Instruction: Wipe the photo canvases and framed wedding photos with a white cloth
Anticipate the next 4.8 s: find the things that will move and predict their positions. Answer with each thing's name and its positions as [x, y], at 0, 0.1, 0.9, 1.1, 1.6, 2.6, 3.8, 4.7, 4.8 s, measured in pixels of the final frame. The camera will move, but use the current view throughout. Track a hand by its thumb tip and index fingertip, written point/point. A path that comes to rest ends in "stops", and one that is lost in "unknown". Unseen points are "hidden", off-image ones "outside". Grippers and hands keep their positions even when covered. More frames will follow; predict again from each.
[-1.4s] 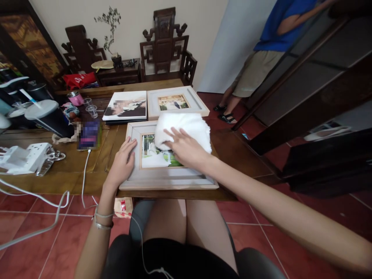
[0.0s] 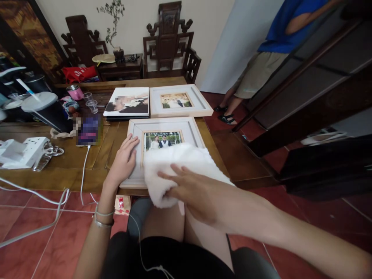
white cloth: [181, 170] [180, 178] [175, 159] [173, 166] [157, 131] [167, 159] [227, 156] [217, 160] [214, 160]
left hand: [135, 150]/[142, 141] [135, 150]/[143, 141] [135, 146]/[139, 137] [136, 146]/[139, 136] [134, 144]/[132, 128] [132, 143]/[136, 134] [139, 149]/[141, 139] stops
right hand: [185, 199]/[165, 200] [183, 205]/[163, 205] [175, 183]/[156, 185] [177, 189]/[155, 190] [150, 150]/[141, 151] [168, 183]/[154, 184] [221, 176]/[201, 180] [212, 188]/[189, 187] [207, 184]/[187, 184]

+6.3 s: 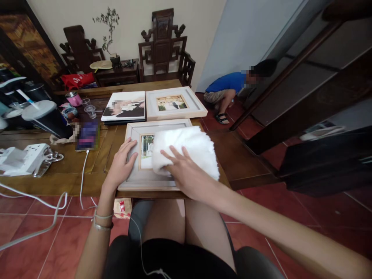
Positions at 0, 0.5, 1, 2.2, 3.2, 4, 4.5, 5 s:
white cloth: [185, 153] [202, 151] [155, 120] [173, 138] [200, 133] [165, 171] [210, 160] [227, 146]
left hand: [137, 153]/[138, 142] [136, 153]/[138, 142] [136, 152]/[138, 143] [132, 150]/[135, 140] [136, 152]/[141, 145] [128, 150]/[130, 140] [130, 151]/[124, 142] [116, 156]/[116, 157]
right hand: [178, 177]/[161, 174] [196, 168]/[180, 170] [149, 135]/[137, 134] [166, 155]/[150, 149] [199, 149]/[181, 148] [157, 200]/[145, 195] [221, 188]/[201, 190] [233, 167]/[222, 168]

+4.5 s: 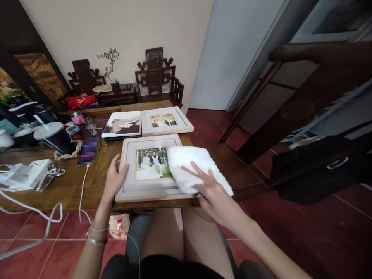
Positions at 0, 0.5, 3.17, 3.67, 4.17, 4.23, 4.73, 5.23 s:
white cloth: [196, 170] [209, 157] [192, 132] [189, 134] [190, 133] [191, 133] [195, 123] [201, 108]
framed wedding photo with green garden scene: [155, 165] [151, 166] [168, 116] [166, 117] [166, 115] [167, 115] [165, 115] [163, 118]
framed wedding photo with golden arch scene: [164, 121] [164, 121] hidden [149, 175] stops
left hand: [128, 164]/[123, 156] [115, 168]/[115, 169] unknown
right hand: [208, 195]/[191, 198] [215, 176]/[207, 177] [187, 107]/[188, 119] [184, 109]/[184, 113] [186, 108]/[185, 111] [187, 108]/[187, 111] unknown

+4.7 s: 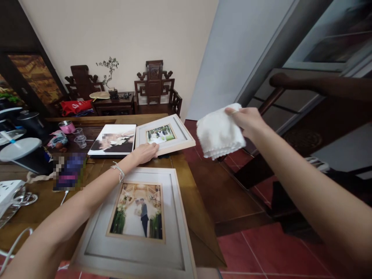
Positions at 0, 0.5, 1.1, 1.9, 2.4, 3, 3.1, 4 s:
white cloth: [194, 146] [202, 134] [184, 146] hidden hidden [167, 169] [157, 158] [185, 174]
framed wedding photo with golden arch scene: [138, 212] [138, 212] [138, 212] [141, 211] [143, 205] stops
left hand: [157, 155]/[155, 151] [154, 153]/[153, 151] [104, 193]/[102, 185] [106, 199]/[104, 202] [109, 194]/[106, 197] [111, 193]/[118, 178] [110, 193]/[119, 180] [110, 193]/[120, 188]

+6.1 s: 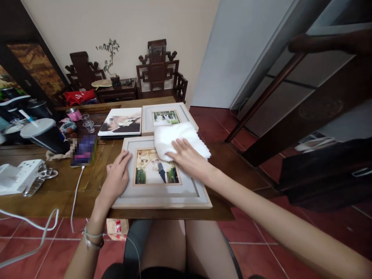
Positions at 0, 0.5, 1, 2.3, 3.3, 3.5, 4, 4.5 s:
white cloth: [179, 142] [185, 166] [190, 183] [178, 158] [175, 144] [175, 137] [170, 182] [174, 140]
left hand: [126, 165]/[134, 154] [127, 165]/[135, 154] [131, 163]/[133, 153] [133, 165]/[136, 154] stops
right hand: [180, 158]/[167, 155] [186, 185]/[163, 173] [192, 214]/[166, 201] [177, 172]/[161, 166] [174, 158]/[159, 153] [174, 153]/[159, 148] [173, 206]/[153, 206] [172, 156]/[157, 153]

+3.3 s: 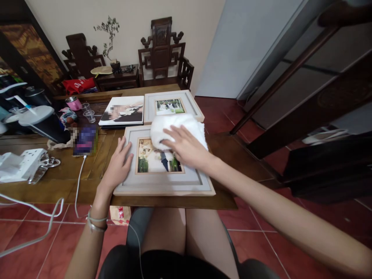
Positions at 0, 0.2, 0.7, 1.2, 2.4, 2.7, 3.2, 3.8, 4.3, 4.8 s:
white cloth: [178, 133] [178, 126] [172, 171] [177, 129] [166, 175] [157, 155] [154, 151] [157, 172] [195, 169] [205, 173]
left hand: [133, 154]/[134, 143] [134, 154]/[134, 143] [135, 155]/[136, 144] [134, 155]/[136, 143] [133, 151]/[135, 141] [132, 149]/[132, 138] [127, 147]/[129, 135] [129, 153]/[135, 141] stops
right hand: [177, 148]/[161, 143] [177, 142]/[161, 137] [175, 195]/[155, 194] [175, 146]/[159, 143] [171, 204]/[145, 206] [155, 170]/[140, 171] [146, 174]/[137, 175] [151, 195]/[139, 199] [181, 195]/[173, 204] [195, 199]/[182, 205]

